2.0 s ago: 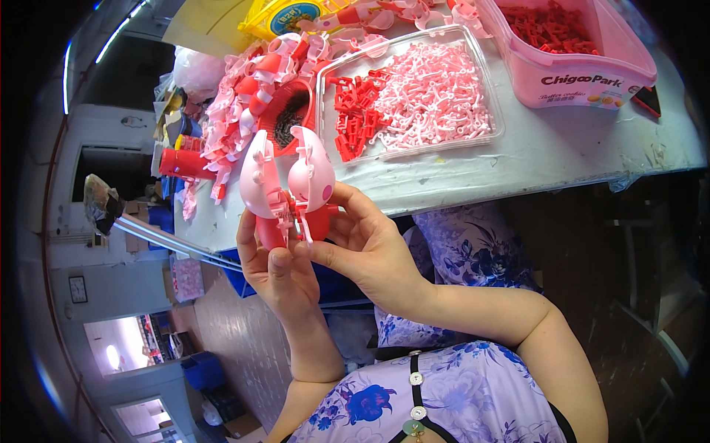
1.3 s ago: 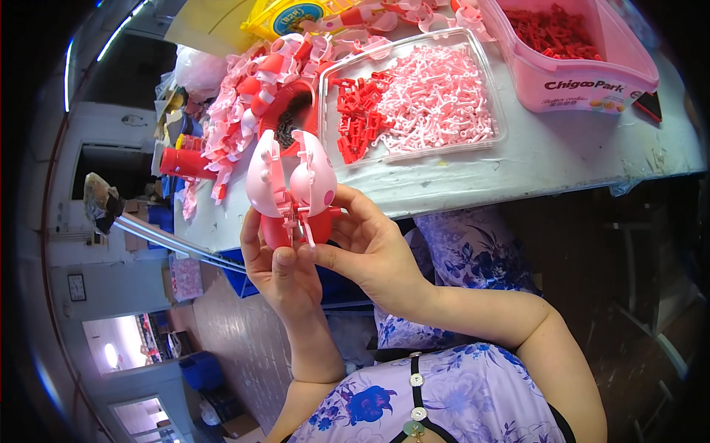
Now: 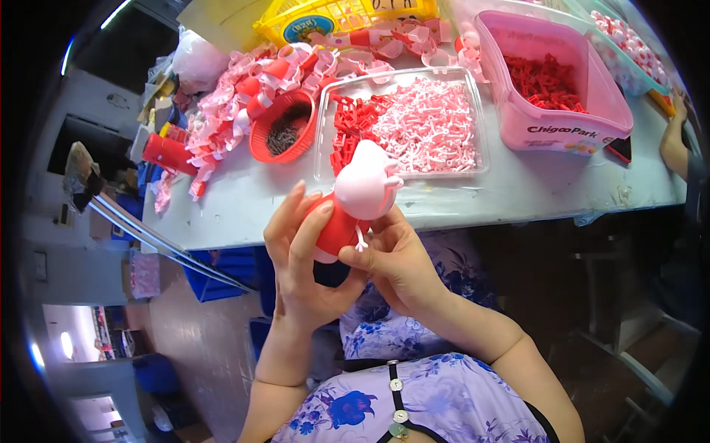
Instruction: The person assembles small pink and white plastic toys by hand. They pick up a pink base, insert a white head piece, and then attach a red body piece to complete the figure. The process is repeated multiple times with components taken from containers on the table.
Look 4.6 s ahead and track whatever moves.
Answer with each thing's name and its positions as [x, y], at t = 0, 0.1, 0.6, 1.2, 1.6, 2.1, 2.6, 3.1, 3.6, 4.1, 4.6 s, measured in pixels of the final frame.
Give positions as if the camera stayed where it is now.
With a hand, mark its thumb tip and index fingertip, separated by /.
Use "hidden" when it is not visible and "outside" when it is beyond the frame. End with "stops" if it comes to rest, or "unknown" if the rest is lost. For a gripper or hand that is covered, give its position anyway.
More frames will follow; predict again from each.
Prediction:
pink and red pig figure: [351, 205] [356, 237] [405, 329] [409, 342] [405, 345] [402, 350] [398, 313] [434, 296] [436, 303] [409, 329] [411, 338]
left hand: [355, 251]/[320, 208] [360, 271]/[330, 235] [396, 351]/[397, 319] [402, 364]/[399, 329] [406, 365]/[399, 331] [402, 368]/[399, 338] [383, 330]/[385, 310] [422, 313]/[425, 296] [432, 330]/[431, 298] [402, 342]/[410, 317] [408, 353]/[409, 326]
right hand: [344, 254]/[350, 196] [349, 283]/[354, 221] [422, 340]/[416, 310] [412, 358]/[407, 329] [416, 358]/[410, 331] [414, 363]/[408, 338] [419, 299]/[413, 276] [450, 272]/[436, 264] [442, 286]/[433, 272] [397, 341]/[406, 298] [420, 360]/[421, 321]

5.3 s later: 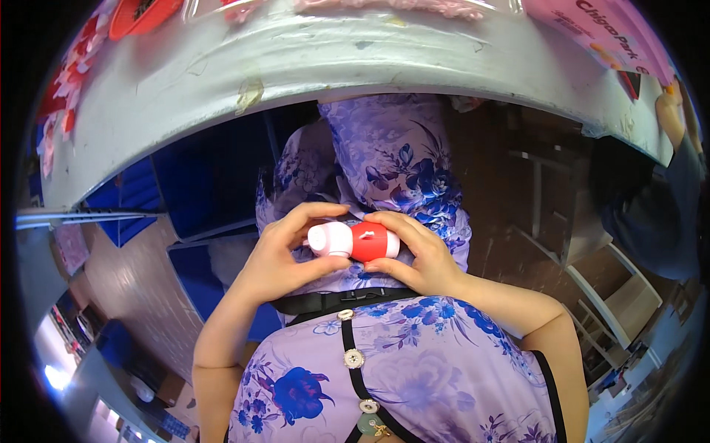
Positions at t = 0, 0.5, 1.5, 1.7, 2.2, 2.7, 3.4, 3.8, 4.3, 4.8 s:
pink and red pig figure: [353, 240] [355, 227] [351, 124] [316, 102] hidden hidden hidden hidden hidden hidden
pink pig-shaped base frame: hidden hidden hidden hidden hidden hidden outside hidden [446, 113] [467, 110]
left hand: [346, 255]/[344, 215] [328, 216]/[333, 181] [371, 212]/[322, 120] [361, 197]/[299, 99] unknown
right hand: [369, 272]/[372, 218] [379, 247]/[365, 206] [416, 186]/[369, 93] [375, 169]/[348, 63] [377, 174]/[370, 157] [384, 165]/[379, 146] [354, 173]/[349, 160] [380, 176]/[369, 156] [492, 109]/[396, 79] [515, 139]/[443, 77]

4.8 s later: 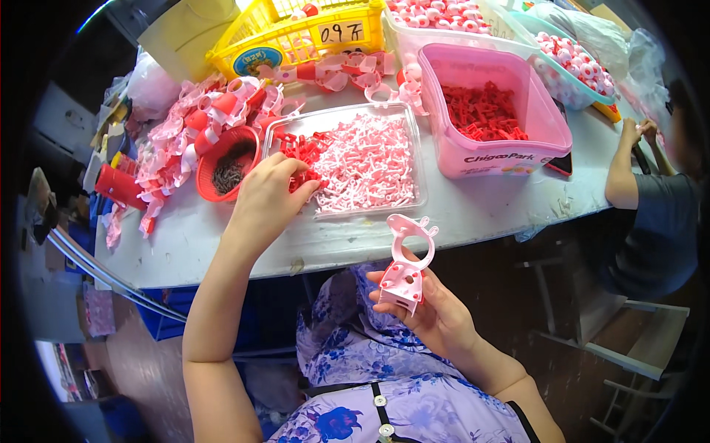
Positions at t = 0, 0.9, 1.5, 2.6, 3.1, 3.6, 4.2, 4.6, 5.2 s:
pink pig-shaped base frame: [406, 266] [392, 257] [396, 261] [402, 257] [402, 261] [407, 265] [404, 260] [426, 260] [462, 249]
small red plastic clip: hidden [358, 230] [397, 276] [402, 271] [403, 276] [409, 279] [407, 273] [429, 273] [464, 262]
left hand: [311, 182]/[302, 169] [339, 228]/[341, 215] [383, 287]/[392, 274] [340, 172]/[333, 170] [292, 138]/[291, 136] [324, 69]/[323, 64] [322, 52]/[318, 54] [342, 128]/[334, 129] [423, 46]/[417, 15]
right hand: [427, 276]/[395, 248] [420, 260]/[381, 247] [425, 268]/[389, 247] [432, 260]/[390, 245] [431, 263]/[386, 256] [433, 268]/[393, 253] [437, 262]/[386, 253] [457, 263]/[407, 252] [494, 259]/[439, 245]

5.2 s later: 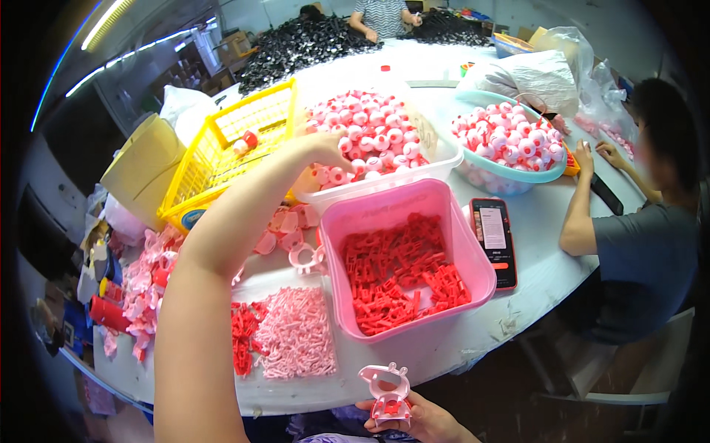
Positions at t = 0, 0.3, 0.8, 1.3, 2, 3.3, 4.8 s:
pink pig-shaped base frame: [389, 396] [392, 385] [381, 392] [367, 394] [384, 395] [389, 387] [341, 427]
small red plastic clip: [390, 408] [393, 398] [382, 403] [370, 405] [385, 407] [391, 398] [348, 438]
left hand: [350, 174]/[344, 133] [353, 192]/[359, 149] [350, 197]/[353, 172] [338, 187]/[355, 181] [341, 141]/[338, 140] [391, 194]/[397, 168] [266, 309]/[262, 283]
right hand: [413, 408]/[372, 390] [414, 395]/[373, 383] [402, 401]/[364, 387] [390, 402]/[357, 387] [405, 402]/[369, 387] [409, 392]/[375, 381] [363, 427]/[330, 421]

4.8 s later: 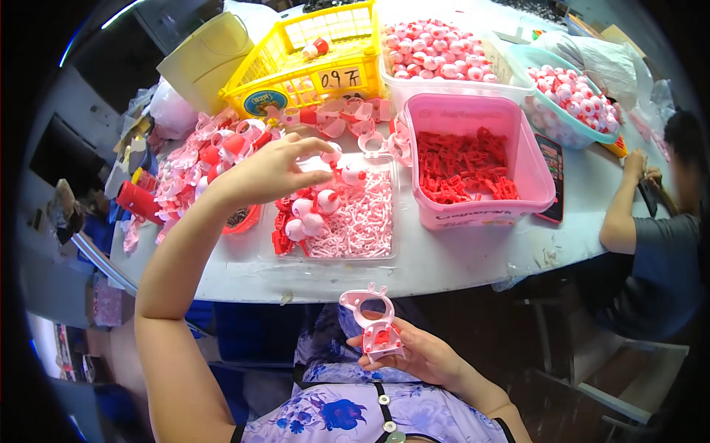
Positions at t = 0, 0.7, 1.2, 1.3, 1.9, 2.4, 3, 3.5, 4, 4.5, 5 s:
pink pig-shaped base frame: [377, 324] [357, 333] [360, 305] [362, 305] [361, 303] [365, 309] [369, 301] [352, 302] [327, 324] [329, 330] [334, 321]
small red plastic clip: [382, 338] [360, 347] [361, 319] [362, 318] [361, 318] [363, 320] [368, 316] [351, 316] [328, 338] [330, 341] [334, 335]
round head piece with red stem: hidden [314, 167] [299, 232] [307, 246] [324, 268] [351, 287] [303, 265] [261, 280] [290, 320] [323, 315] [331, 305]
left hand: [329, 180]/[327, 158] [333, 173]/[332, 149] [306, 252]/[286, 212] [312, 263]/[293, 225] [330, 286]/[314, 246] [353, 304]/[349, 270] [313, 283]/[297, 253] [269, 292]/[251, 271] [296, 336]/[284, 309] [314, 335]/[325, 305] [318, 319]/[314, 292]
right hand: [403, 324]/[364, 318] [379, 338]/[348, 326] [386, 313]/[352, 296] [388, 311]/[354, 296] [386, 311]/[352, 294] [387, 317]/[358, 293] [390, 311]/[361, 292] [372, 311]/[343, 298] [346, 333]/[321, 313] [348, 341]/[327, 318] [359, 329]/[331, 322]

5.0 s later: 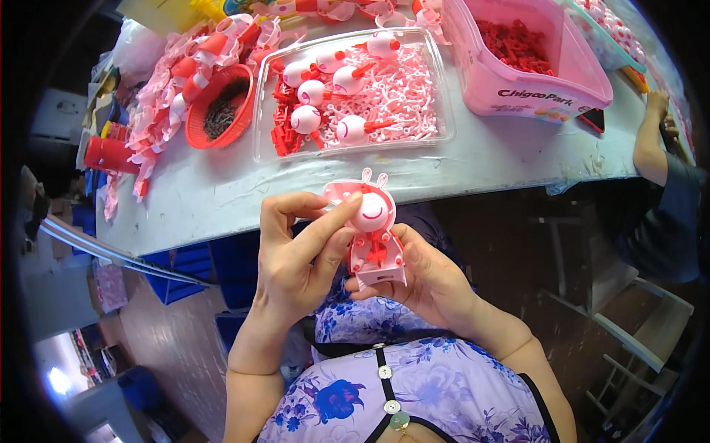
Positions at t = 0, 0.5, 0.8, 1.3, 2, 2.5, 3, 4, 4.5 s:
pink pig-shaped base frame: [374, 234] [379, 222] [401, 205] [431, 198] [427, 184] [417, 194] [444, 192] [425, 202] [411, 213]
small red plastic clip: [376, 254] [393, 234] [403, 222] [431, 215] [427, 202] [415, 212] [443, 209] [425, 220] [414, 229]
round head piece with red stem: [369, 210] [375, 200] [400, 181] [433, 176] [429, 159] [417, 169] [447, 169] [426, 181] [407, 190]
small pink toy arm: hidden hidden hidden hidden hidden [394, 195] [414, 193] [395, 207] [383, 222]
left hand: [350, 233]/[344, 193] [370, 252]/[376, 240] [359, 200]/[365, 197] [385, 109]/[379, 97] [387, 184]/[404, 168] [383, 198]/[383, 190] [378, 103]/[374, 97] [391, 93]/[402, 84] [376, 140]/[397, 132]
right hand: [413, 240]/[368, 236] [418, 227]/[375, 223] [443, 214]/[392, 207] [469, 205]/[418, 201] [471, 191]/[414, 181] [457, 207]/[409, 190] [481, 203]/[431, 193] [463, 214]/[418, 203] [452, 216]/[404, 214]

